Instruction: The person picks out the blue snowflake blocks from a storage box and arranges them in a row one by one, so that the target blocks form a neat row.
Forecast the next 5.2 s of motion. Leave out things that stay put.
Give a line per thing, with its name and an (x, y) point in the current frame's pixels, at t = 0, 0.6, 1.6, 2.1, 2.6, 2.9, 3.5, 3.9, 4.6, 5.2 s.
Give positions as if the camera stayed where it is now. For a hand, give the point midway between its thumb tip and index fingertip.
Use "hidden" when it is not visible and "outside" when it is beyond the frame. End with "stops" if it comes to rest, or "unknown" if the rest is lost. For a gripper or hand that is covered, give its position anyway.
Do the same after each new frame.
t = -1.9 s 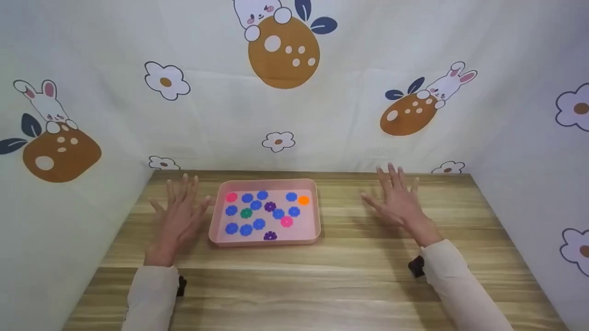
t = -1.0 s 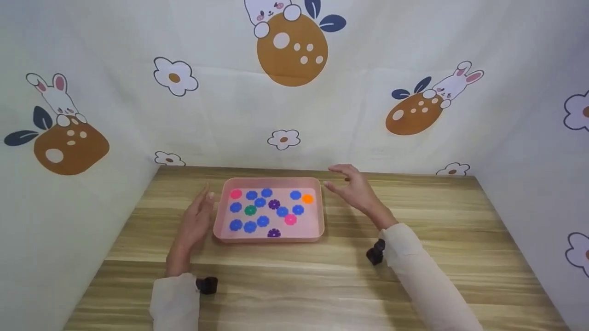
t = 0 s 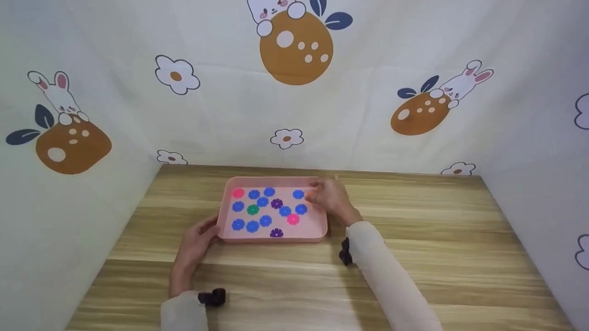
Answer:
blue snowflake block: (301, 210) (301, 210) (301, 210) (301, 209) (302, 208) (303, 209) (303, 207) (317, 192) (309, 212) (308, 212)
right hand: (303, 193) (305, 199) (295, 205) (295, 210) (297, 209) (298, 210) (299, 209) (312, 196) (316, 203) (303, 214)

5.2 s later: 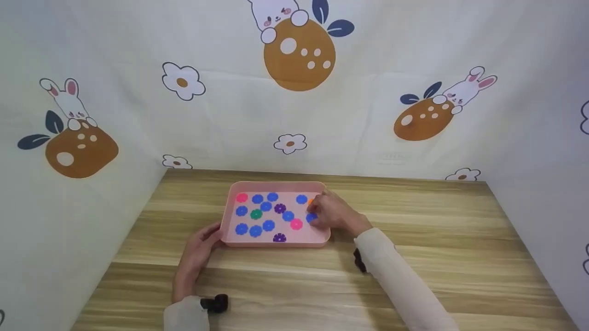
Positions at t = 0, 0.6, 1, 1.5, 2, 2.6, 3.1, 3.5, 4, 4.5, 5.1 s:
blue snowflake block: (311, 218) (312, 219) (313, 208) (341, 199) (343, 210) stops
blue snowflake block: (302, 200) (302, 200) (302, 200) (302, 200) (302, 200) (302, 200) (302, 200) (302, 199) (302, 201) (306, 193) (344, 191)
right hand: (305, 220) (306, 220) (309, 211) (337, 203) (337, 208) (306, 196) (296, 200) (295, 200) (296, 206) (300, 197) (339, 193)

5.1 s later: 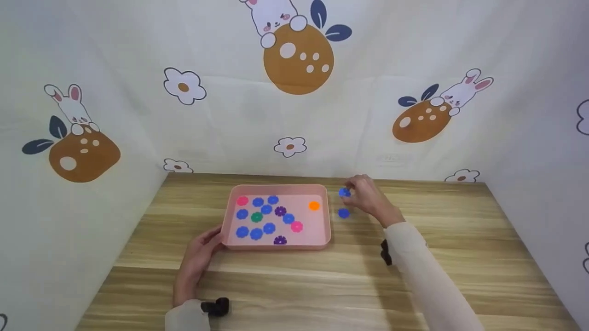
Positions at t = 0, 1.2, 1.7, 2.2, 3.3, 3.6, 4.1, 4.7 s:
blue snowflake block: (344, 193) (356, 211) stops
blue snowflake block: (289, 219) (289, 219) (289, 219) (289, 219) (288, 219) (289, 217) (318, 201) (367, 208)
right hand: (339, 195) (350, 209) (316, 202) (287, 217) (282, 222) (283, 219) (312, 206) (363, 212)

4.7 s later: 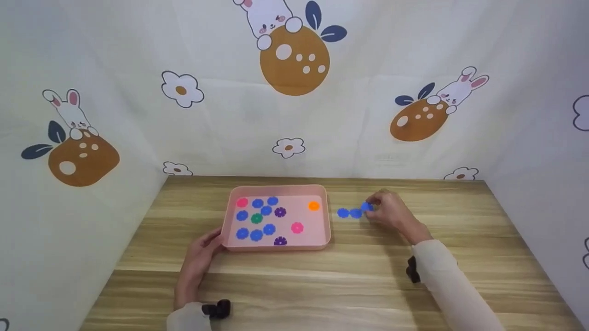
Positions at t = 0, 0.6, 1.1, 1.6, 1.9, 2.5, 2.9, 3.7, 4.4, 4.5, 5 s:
right hand: (362, 212) (362, 217) (362, 216) (360, 213) (345, 203) (286, 208) (270, 218) (263, 227) (264, 233) stops

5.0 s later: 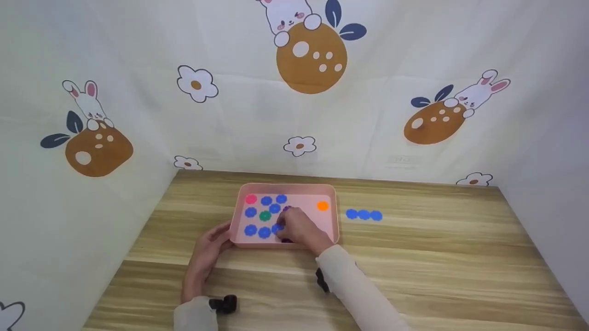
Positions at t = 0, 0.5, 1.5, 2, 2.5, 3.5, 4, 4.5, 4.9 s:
blue snowflake block: (277, 229) (279, 226) (339, 204) (374, 207) (389, 214) stops
right hand: (271, 232) (274, 228) (335, 208) (373, 209) (388, 217) (359, 201) (303, 209) (271, 220) (264, 226)

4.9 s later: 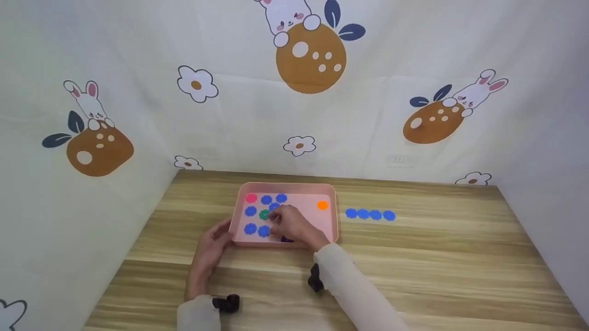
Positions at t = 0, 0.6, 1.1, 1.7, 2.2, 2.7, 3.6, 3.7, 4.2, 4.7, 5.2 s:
blue snowflake block: (264, 232) (264, 232) (263, 231) (263, 232) (263, 232) (264, 231) (273, 226) (275, 225) (300, 208) (340, 199) (386, 206)
right hand: (264, 226) (259, 232) (259, 232) (257, 232) (259, 233) (257, 233) (268, 229) (269, 229) (296, 211) (333, 205) (382, 211)

